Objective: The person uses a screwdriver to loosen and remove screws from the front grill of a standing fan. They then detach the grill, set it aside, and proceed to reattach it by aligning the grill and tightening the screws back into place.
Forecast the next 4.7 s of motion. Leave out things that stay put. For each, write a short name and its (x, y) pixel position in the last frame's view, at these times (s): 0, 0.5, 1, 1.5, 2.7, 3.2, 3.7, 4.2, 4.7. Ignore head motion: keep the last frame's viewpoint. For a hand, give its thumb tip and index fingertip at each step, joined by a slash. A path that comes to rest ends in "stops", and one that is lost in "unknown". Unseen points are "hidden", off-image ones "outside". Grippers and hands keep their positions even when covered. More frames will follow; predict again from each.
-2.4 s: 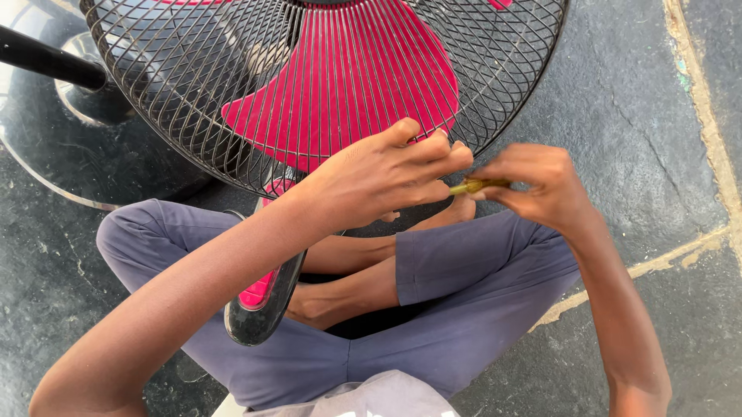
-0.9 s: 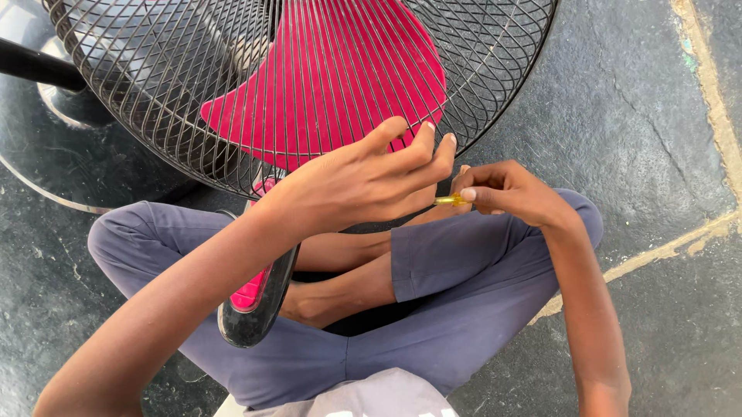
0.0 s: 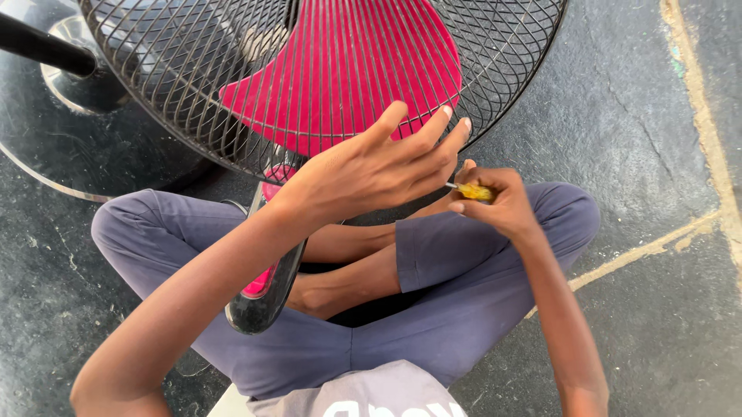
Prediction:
yellow screwdriver: (472, 191) (501, 180) (458, 166) (448, 171) (442, 172) (420, 197) (470, 191) (489, 211) (488, 202)
black and pink fan head with wire grill: (325, 87) (312, 85) (311, 75) (314, 76) (311, 84) (309, 76) (294, 47) (311, 63) (319, 67)
left hand: (428, 167)/(446, 140) (425, 162)/(457, 136) (420, 162)/(472, 135) (404, 174)/(470, 129) (397, 182)/(396, 182) (391, 209)/(423, 191) (384, 193)/(414, 178) (409, 191)/(413, 173) (412, 189)/(413, 174)
right hand: (453, 207)/(467, 203) (461, 179)/(454, 177) (430, 168)/(422, 151) (432, 167)/(430, 156) (415, 169)/(423, 158) (414, 188)/(448, 156) (447, 201)/(452, 219) (496, 219)/(510, 206) (496, 207)/(503, 195)

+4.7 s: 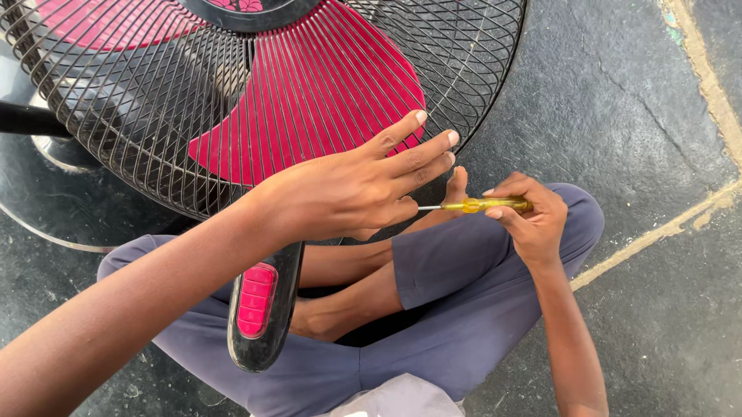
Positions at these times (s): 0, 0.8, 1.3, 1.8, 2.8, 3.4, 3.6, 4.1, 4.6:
yellow screwdriver: (478, 205) (467, 207) (465, 205) (465, 204) (475, 187) (470, 174) (465, 172) (452, 182) (466, 178)
left hand: (386, 212)/(384, 196) (385, 212)/(378, 199) (395, 200)/(388, 184) (391, 192)/(404, 169) (393, 194)/(451, 187) (388, 193)/(419, 172) (393, 189)/(430, 172) (400, 189)/(436, 176) (396, 196)/(420, 171)
right hand: (486, 211)/(494, 196) (476, 203)/(479, 198) (475, 203)/(478, 198) (476, 197)/(477, 197) (481, 188)/(489, 174) (485, 168)/(492, 156) (484, 158)/(484, 152) (468, 152)/(469, 171) (489, 168)/(482, 161)

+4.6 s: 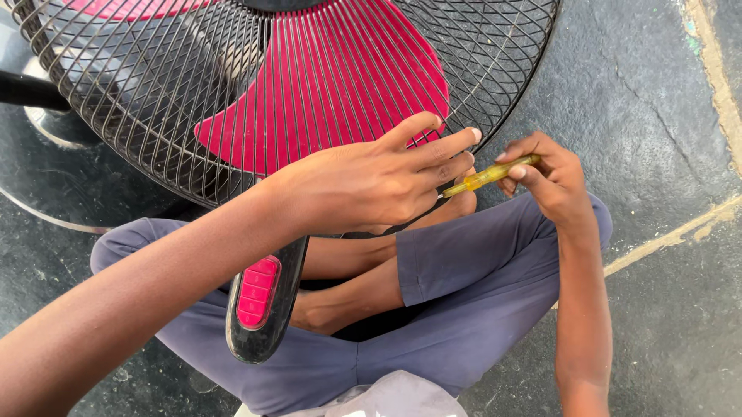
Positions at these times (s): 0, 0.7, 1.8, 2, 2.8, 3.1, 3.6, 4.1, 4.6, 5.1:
yellow screwdriver: (488, 176) (482, 181) (501, 169) (503, 164) (507, 167) (503, 154) (504, 170) (504, 168) (502, 171) (497, 163)
black and pink fan head with wire grill: (284, 100) (300, 106) (318, 105) (321, 106) (316, 103) (315, 96) (316, 98) (309, 93) (300, 90) (297, 94)
left hand: (423, 193)/(451, 168) (421, 193)/(461, 160) (401, 206)/(418, 186) (396, 208)/(414, 187) (409, 195)/(420, 184) (414, 193)/(416, 173) (393, 212)/(422, 179) (428, 190)/(417, 177) (417, 201)/(420, 182) (418, 201)/(427, 185)
right hand: (514, 168)/(507, 160) (507, 147)/(508, 175) (537, 157)/(527, 150) (534, 147)/(533, 152) (529, 166)/(535, 147) (526, 133)/(531, 154) (532, 154)/(529, 146) (533, 155)/(530, 152) (532, 163)/(527, 154) (532, 133)/(512, 145)

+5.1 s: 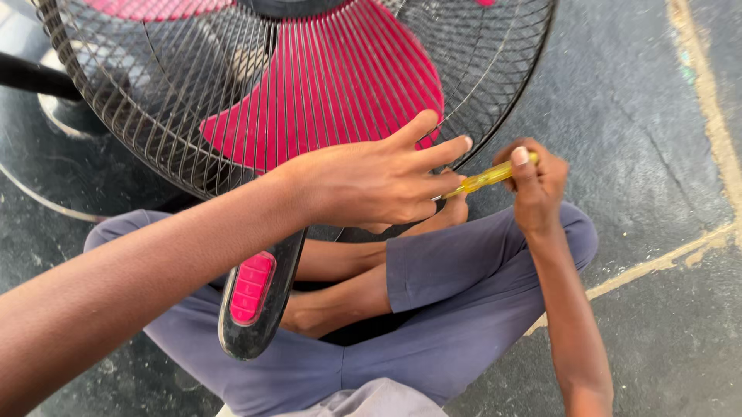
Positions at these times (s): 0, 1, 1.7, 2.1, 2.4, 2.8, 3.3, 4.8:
yellow screwdriver: (487, 177) (481, 193) (473, 191) (474, 190) (471, 189) (463, 185) (464, 205) (477, 148)
black and pink fan head with wire grill: (292, 102) (306, 100) (309, 98) (299, 103) (300, 104) (300, 99) (314, 103) (317, 96)
left hand: (406, 210)/(415, 194) (423, 187)/(470, 180) (409, 197)/(404, 188) (412, 203)/(407, 189) (411, 200)/(423, 185) (423, 187)/(471, 177) (410, 189)/(415, 178) (292, 219)/(269, 224)
right hand: (520, 149)/(502, 160) (486, 193)/(484, 175) (483, 192)/(480, 170) (476, 189)/(484, 171) (475, 172)/(480, 168) (467, 192)/(475, 172) (481, 202)/(477, 201) (431, 170)/(457, 167)

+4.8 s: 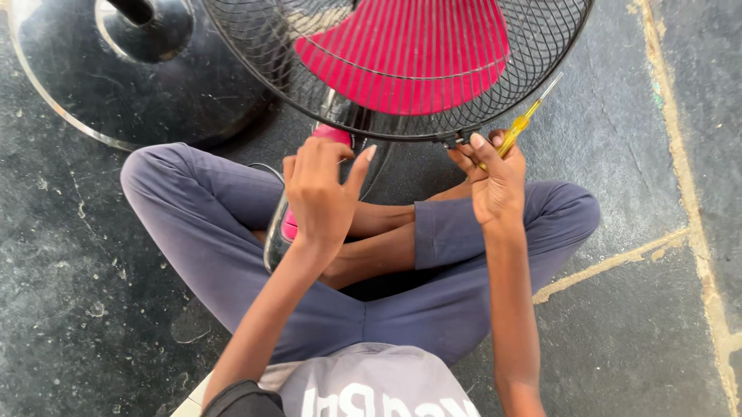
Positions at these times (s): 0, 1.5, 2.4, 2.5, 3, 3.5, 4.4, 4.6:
yellow screwdriver: (519, 124) (504, 125) (503, 127) (501, 128) (501, 126) (501, 129) (429, 162) (415, 168)
black and pink fan head with wire grill: (397, 64) (400, 60) (403, 63) (401, 64) (399, 65) (396, 68) (389, 17) outside
left hand: (369, 152)/(347, 153) (418, 139)/(431, 125) (417, 135)/(425, 122) (419, 130)/(424, 120) (429, 134)/(425, 131) (452, 133)/(441, 131) (450, 152)/(462, 153) (450, 153)/(449, 148)
right hand: (479, 139)/(497, 141) (470, 133)/(482, 140) (470, 134)/(475, 135) (469, 134)/(480, 141) (466, 136)/(479, 143) (460, 140)/(466, 133) (442, 140)/(432, 131) (456, 151)/(409, 146)

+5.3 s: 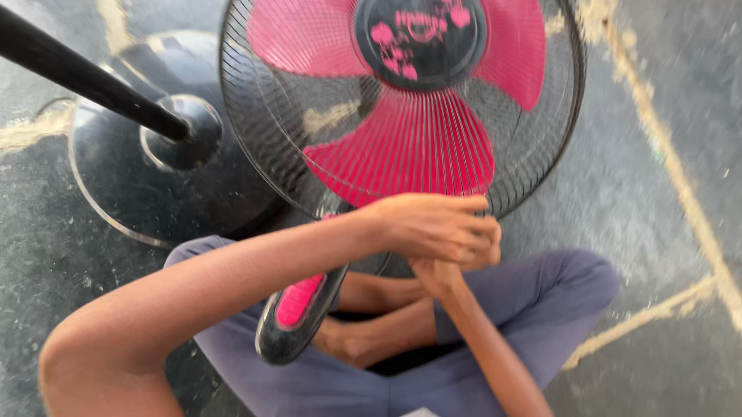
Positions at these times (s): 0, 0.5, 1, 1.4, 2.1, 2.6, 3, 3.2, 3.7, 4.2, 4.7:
yellow screwdriver: (457, 245) (493, 246) (481, 225) (438, 251) (433, 256) (433, 255) (432, 260) (431, 261) hidden hidden hidden
black and pink fan head with wire grill: (401, 107) (389, 142) (386, 149) (385, 152) (391, 159) (390, 164) (395, 167) (394, 168) (390, 170) stops
left hand: (449, 249)/(457, 246) (445, 246)/(448, 239) (452, 248)/(448, 243) (441, 244)/(435, 244) (460, 251)/(463, 243) (443, 250)/(461, 246) (431, 251)/(444, 240) (436, 248)/(444, 241) (435, 242)/(445, 243) (426, 260)/(430, 254) (434, 260)/(430, 250)
right hand: (448, 217)/(420, 204) (458, 243)/(463, 244) (443, 239)/(442, 228) (436, 247)/(428, 223) (442, 249)/(424, 235) (448, 252)/(427, 238) (452, 252)/(429, 242) (449, 251)/(432, 239) (441, 247)/(433, 239) (443, 258)/(437, 250) (435, 245)/(426, 250)

